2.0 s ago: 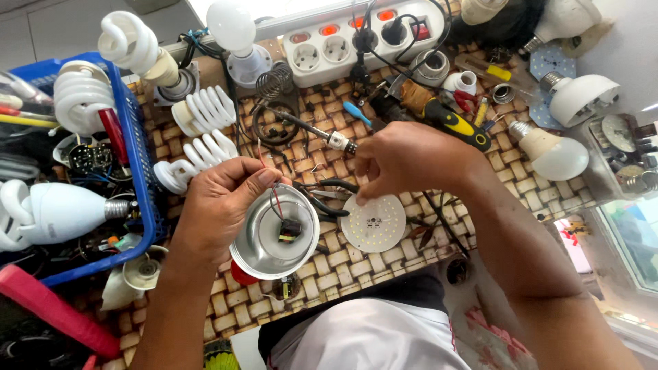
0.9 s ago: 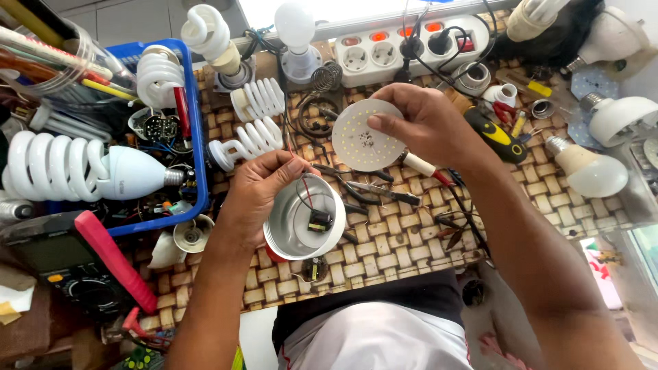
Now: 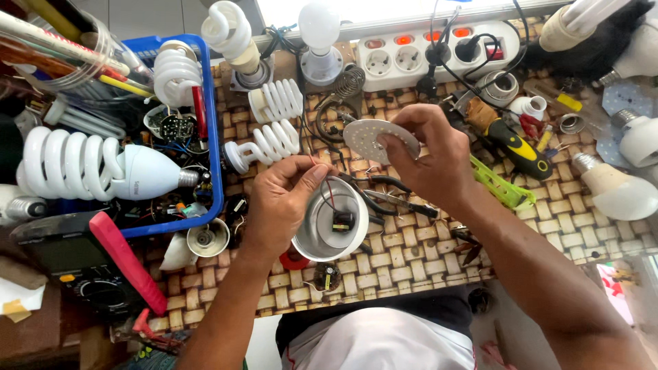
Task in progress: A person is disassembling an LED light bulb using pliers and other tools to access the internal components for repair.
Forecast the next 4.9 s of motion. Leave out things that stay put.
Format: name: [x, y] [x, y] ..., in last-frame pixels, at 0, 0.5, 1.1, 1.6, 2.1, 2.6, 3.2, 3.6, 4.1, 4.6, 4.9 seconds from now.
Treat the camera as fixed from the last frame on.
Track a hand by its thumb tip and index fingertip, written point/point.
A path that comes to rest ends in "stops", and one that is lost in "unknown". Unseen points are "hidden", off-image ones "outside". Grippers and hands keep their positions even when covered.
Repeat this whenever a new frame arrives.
round white LED board: [379, 141] [340, 167] [353, 165] [374, 132] [369, 135] [367, 131] [387, 125] [394, 124] [412, 137] [411, 135] [403, 134]
open white bulb housing with wired driver: [330, 220] [335, 212] [345, 204] [365, 202] [365, 200] [363, 199] [379, 194] [398, 199] [393, 205] [390, 201] [390, 201]
left hand: [326, 167]/[329, 164] [324, 164]/[324, 164] [360, 215]/[349, 173] [384, 235]/[365, 202] [383, 232]/[366, 198] [384, 226]/[367, 192] [385, 207]/[376, 172] [395, 219]/[394, 196] [390, 215]/[386, 190] [367, 169]/[363, 171] [355, 159]/[348, 152]
right hand: [386, 137]/[399, 121] [352, 246]/[338, 178] [350, 203]/[362, 176] [400, 131]/[407, 93] [390, 130]/[396, 121] [387, 130]/[390, 119] [416, 106]/[409, 98] [420, 108]/[412, 100] [427, 114]/[418, 95] [427, 114]/[416, 95] [423, 117]/[414, 100]

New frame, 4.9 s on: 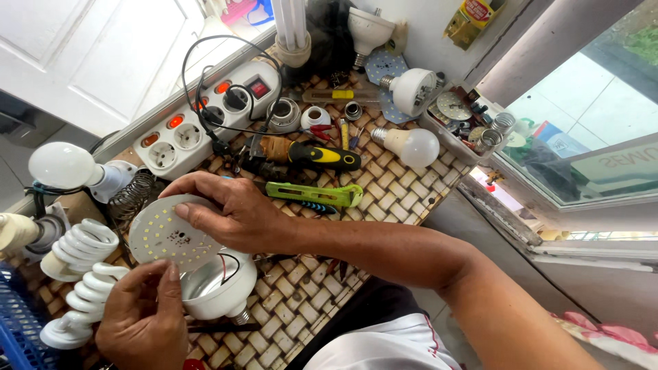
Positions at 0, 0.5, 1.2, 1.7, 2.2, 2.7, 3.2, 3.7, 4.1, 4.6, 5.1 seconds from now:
round white LED board: [175, 233] [176, 236] [171, 236] [170, 238] [171, 240] [173, 247] [172, 249] [174, 249] [167, 243] [170, 241] [173, 243]
left hand: [171, 266]/[160, 263] [170, 264]/[158, 265] [160, 263]/[146, 264] [159, 260]/[125, 251] [166, 250]/[147, 236] [167, 256]/[151, 241] [167, 257]/[149, 243] [167, 256]/[150, 244] [158, 260]/[158, 246] [164, 254]/[161, 247] [189, 268]/[156, 239]
right hand: [182, 209]/[166, 198] [181, 211]/[166, 203] [185, 209]/[157, 201] [177, 208]/[165, 199] [176, 215]/[164, 205] [174, 221]/[163, 213] [177, 216]/[168, 213] [176, 215]/[167, 215] [169, 226]/[166, 216] [173, 229]/[164, 226] [174, 232]/[164, 234]

